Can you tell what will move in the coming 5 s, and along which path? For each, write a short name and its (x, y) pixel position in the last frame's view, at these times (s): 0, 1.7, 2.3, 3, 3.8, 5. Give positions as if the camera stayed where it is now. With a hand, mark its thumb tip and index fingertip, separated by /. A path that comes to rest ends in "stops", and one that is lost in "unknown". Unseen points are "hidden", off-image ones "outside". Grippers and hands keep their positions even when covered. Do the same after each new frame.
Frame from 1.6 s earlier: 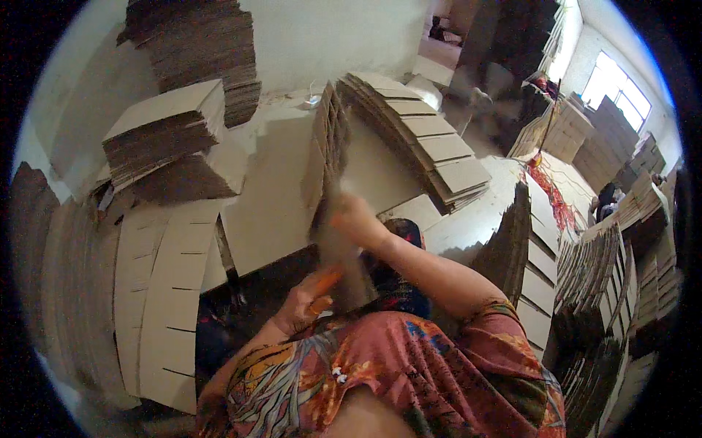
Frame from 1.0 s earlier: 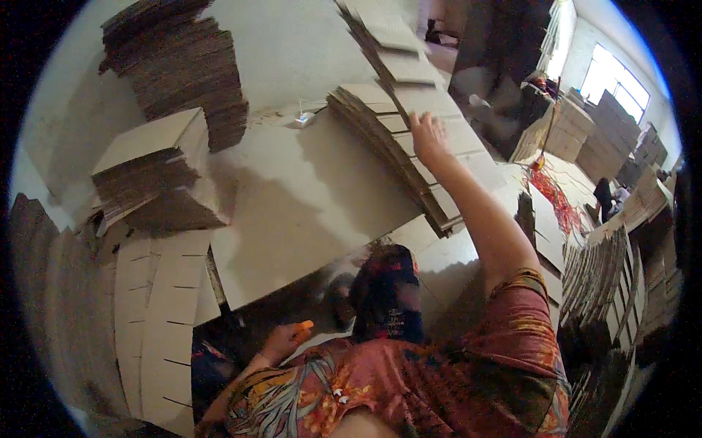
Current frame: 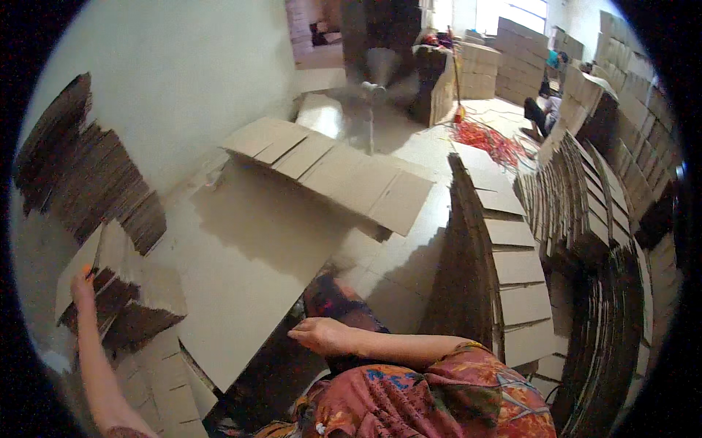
short slotted cardboard strip: (79, 268) (244, 332) (223, 317) (190, 325) (187, 346) (159, 354)
long slotted cardboard strip: (170, 389) (154, 379) (165, 392) (250, 415) (261, 428) (252, 430)
long slotted cardboard strip: hidden hidden hidden (141, 433) outside outside
left hand: (89, 275)/(84, 272) (183, 385)/(165, 377) (161, 376)/(158, 375) (236, 374)/(232, 376) (149, 393)/(138, 395) (206, 373)/(202, 373)
right hand: (305, 343)/(291, 332) (281, 349)/(277, 344) (308, 336)/(303, 330) (260, 315)/(259, 309) (235, 328)/(221, 314) (237, 339)/(202, 331)

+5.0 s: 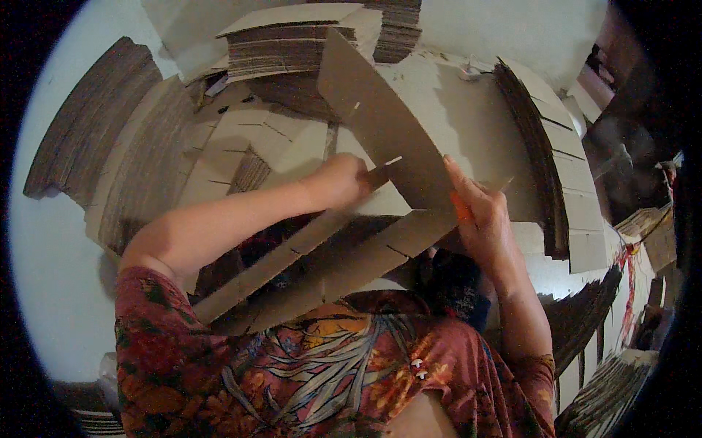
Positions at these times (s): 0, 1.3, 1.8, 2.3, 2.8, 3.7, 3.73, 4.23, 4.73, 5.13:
short slotted cardboard strip: (386, 131) (406, 155) (401, 137) (420, 158) (439, 159) (490, 113) (491, 111) (534, 146) stops
long slotted cardboard strip: (351, 268) (347, 253) (364, 266) (383, 269) (394, 247) (446, 196) (448, 194) (454, 202) stops
long slotted cardboard strip: (291, 246) (328, 223) (341, 235) (366, 239) (370, 214) (425, 172) (426, 170) (435, 174) stops
long slotted cardboard strip: (214, 164) (216, 177) (246, 194) (303, 204) (322, 194) (404, 156) (405, 155) (408, 150) (408, 150) (374, 155)
short slotted cardboard strip: (291, 16) (291, 16) (291, 16) (291, 16) (291, 16) (291, 16) (292, 15) outside (541, 108) (510, 113)
left hand: (364, 188)/(358, 183) (259, 150)/(243, 139) (291, 141)/(288, 146) (359, 150)/(353, 154) (384, 124)/(381, 127) (308, 20)/(310, 17) (311, 21)/(312, 18) (344, 7)/outside (384, 161)/(382, 141) (321, 176)/(320, 171)
right hand: (459, 198)/(447, 161) (457, 196)/(445, 169) (471, 206)/(459, 176) (473, 215)/(463, 181) (484, 194)/(472, 167) (498, 128)/(503, 110) (497, 130)/(501, 112) (505, 164)/(500, 144) (573, 193)/(579, 179) (557, 183)/(559, 171)

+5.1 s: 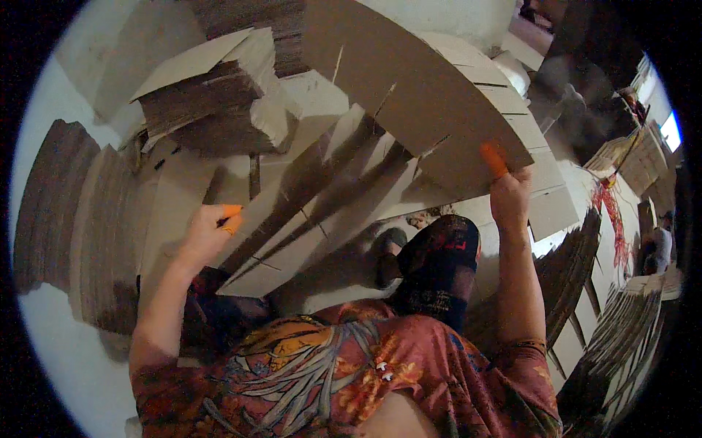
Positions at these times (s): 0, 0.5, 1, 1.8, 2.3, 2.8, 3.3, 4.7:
short slotted cardboard strip: (437, 126) (437, 126) (437, 126) (437, 126) (445, 139) (445, 140) (432, 141) hidden
long slotted cardboard strip: (318, 235) (318, 235) (318, 235) (337, 240) (343, 237) (346, 262) (348, 265) (329, 246)
long slotted cardboard strip: (307, 203) (307, 203) (307, 203) (307, 203) (320, 209) (321, 218) (303, 221) (268, 219)
long slotted cardboard strip: (285, 181) (279, 180) (276, 182) (273, 168) (280, 168) (287, 173) (283, 176) (256, 177)
short slotted cardboard strip: (411, 93) (408, 98) (400, 132) (380, 130) (395, 138) (401, 151) (391, 157) hidden
short slotted cardboard strip: (192, 61) (192, 61) (192, 61) (192, 61) (192, 61) (192, 61) (192, 61) (366, 82)
left hand: (238, 218)/(238, 212) (228, 218)/(228, 210) (226, 219)/(225, 212) (386, 194)/(383, 186) (358, 172)/(347, 163) (368, 160)/(356, 154) (311, 141)/(305, 141) (273, 106)/(253, 74)
right hand: (488, 154)/(489, 139) (492, 153)/(487, 136) (462, 170)/(461, 159) (442, 174)/(439, 165) (455, 205)/(460, 166) (463, 214)/(451, 173) (459, 220)/(444, 177) (446, 144)/(439, 129)

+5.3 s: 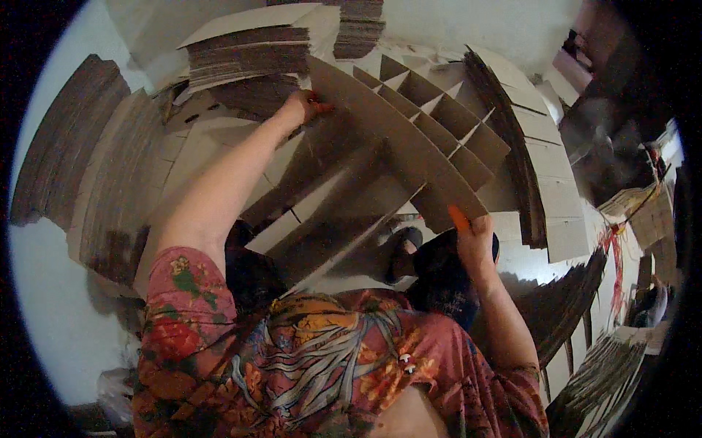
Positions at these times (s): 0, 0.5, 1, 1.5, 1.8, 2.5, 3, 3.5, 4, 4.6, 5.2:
short slotted cardboard strip: (448, 109) (448, 109) (448, 109) (448, 109) (463, 120) (454, 117) (457, 98) (462, 103) stops
long slotted cardboard strip: (367, 230) (373, 232) (379, 236) (379, 236) (375, 233) (372, 235) (395, 195) (390, 208) stops
long slotted cardboard strip: (324, 192) (324, 192) (334, 209) (329, 202) (332, 200) (335, 186) (349, 149) (336, 155) stops
long slotted cardboard strip: (291, 153) (304, 156) (304, 156) (304, 156) (299, 143) (313, 151) (314, 126) (314, 138) stops
short slotted cardboard strip: (426, 129) (426, 129) (426, 129) (426, 129) (437, 135) (430, 136) (432, 118) (440, 121) stops
short slotted cardboard strip: (395, 142) (397, 131) (404, 140) (405, 148) (398, 145) (398, 167) (406, 144) (412, 142) stops
short slotted cardboard strip: (247, 22) (247, 22) (247, 22) (247, 22) (247, 22) (247, 22) (241, 21) (243, 12) (387, 94) (364, 147) (384, 151)
left hand: (328, 105)/(318, 99) (392, 206)/(383, 192) (391, 198)/(383, 180) (369, 168)/(375, 152) (357, 160)/(348, 148) (323, 140)/(315, 139) (265, 41)/(263, 19) (264, 22)/(268, 17) (310, 84)/(300, 60) (284, 103)/(276, 93) (358, 205)/(351, 190)
right hand: (449, 212)/(450, 197) (466, 192)/(470, 164) (473, 206)/(477, 179) (463, 203)/(451, 157) (460, 202)/(447, 159) (448, 208)/(432, 172) (454, 179)/(439, 144) (451, 149)/(462, 116) (477, 159)/(482, 137) (438, 200)/(437, 193) (438, 223)/(439, 203)

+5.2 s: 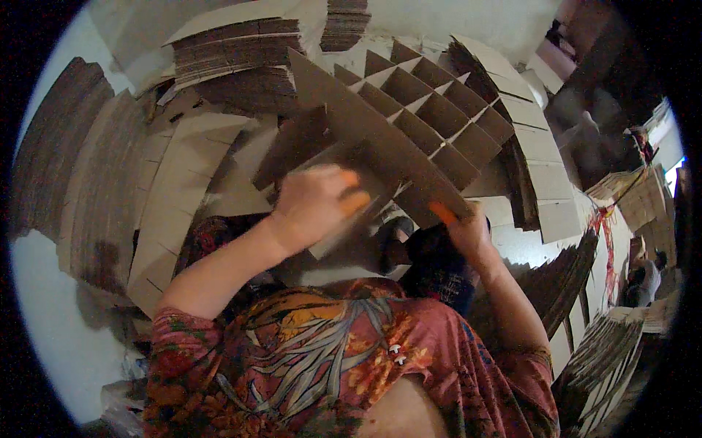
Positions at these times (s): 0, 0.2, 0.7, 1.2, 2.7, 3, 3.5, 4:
long slotted cardboard strip: (395, 197) (395, 197) (395, 197) (399, 206) (390, 166) stops
long slotted cardboard strip: (351, 153) (348, 157) (347, 154) (351, 163) (346, 126) stops
long slotted cardboard strip: (307, 129) (307, 129) (307, 129) (310, 132) (307, 105) stops
short slotted cardboard strip: (415, 129) (415, 129) (415, 129) (418, 138) (401, 122) stops
short slotted cardboard strip: (230, 16) (230, 16) (230, 16) (230, 16) (213, 18) (176, 21) (211, 131) (273, 153)
left hand: (354, 192)/(347, 178) (331, 169)/(326, 151) (328, 173)/(347, 138) (314, 145)/(305, 123) (253, 25)/(252, 23) (258, 40)/(261, 21) (235, 81)/(227, 64) (249, 113)/(251, 108)
right hand: (433, 208)/(434, 188) (441, 198)/(448, 154) (442, 209)/(428, 159) (443, 209)/(430, 165) (420, 173)/(417, 139) (411, 136)/(415, 110) (419, 174)/(419, 157) (386, 200)/(387, 185)

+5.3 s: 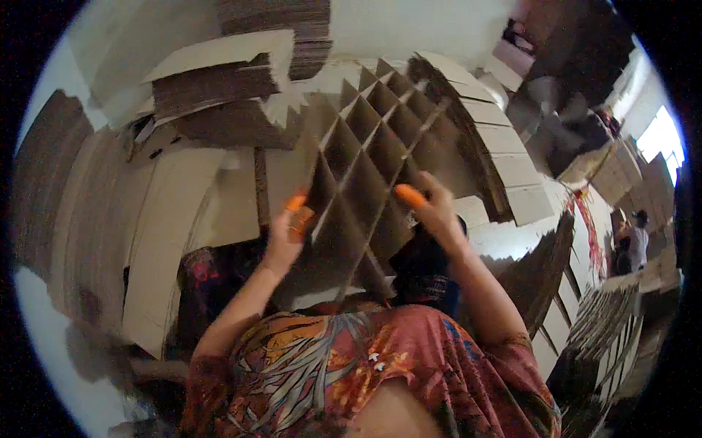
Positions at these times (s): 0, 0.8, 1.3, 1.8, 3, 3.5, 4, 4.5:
short slotted cardboard strip: (415, 96) (502, 76) (492, 123) stops
short slotted cardboard strip: (214, 53) (205, 57) (205, 57) (319, 149) (304, 152) (313, 165) (301, 164) (306, 168)
long slotted cardboard strip: (165, 241) (165, 241) (165, 241) (165, 241) (262, 287) (261, 281) (281, 289) (288, 291)
long slotted cardboard strip: hidden hidden hidden hidden (159, 215) (155, 226) (180, 235) (245, 280)
left hand: (308, 216)/(299, 190) (236, 92)/(225, 69) (234, 51)/(235, 47) (318, 237)/(328, 211) (314, 214)/(315, 196) (208, 200)/(190, 184) (198, 178)/(195, 178) (290, 183)/(292, 178)
right hand: (403, 194)/(414, 176) (519, 137)/(508, 107) (468, 168)/(471, 139) (382, 195)/(382, 178) (363, 192)/(362, 191) (348, 194)/(344, 149) (370, 204)/(346, 172) (371, 201)/(346, 173)

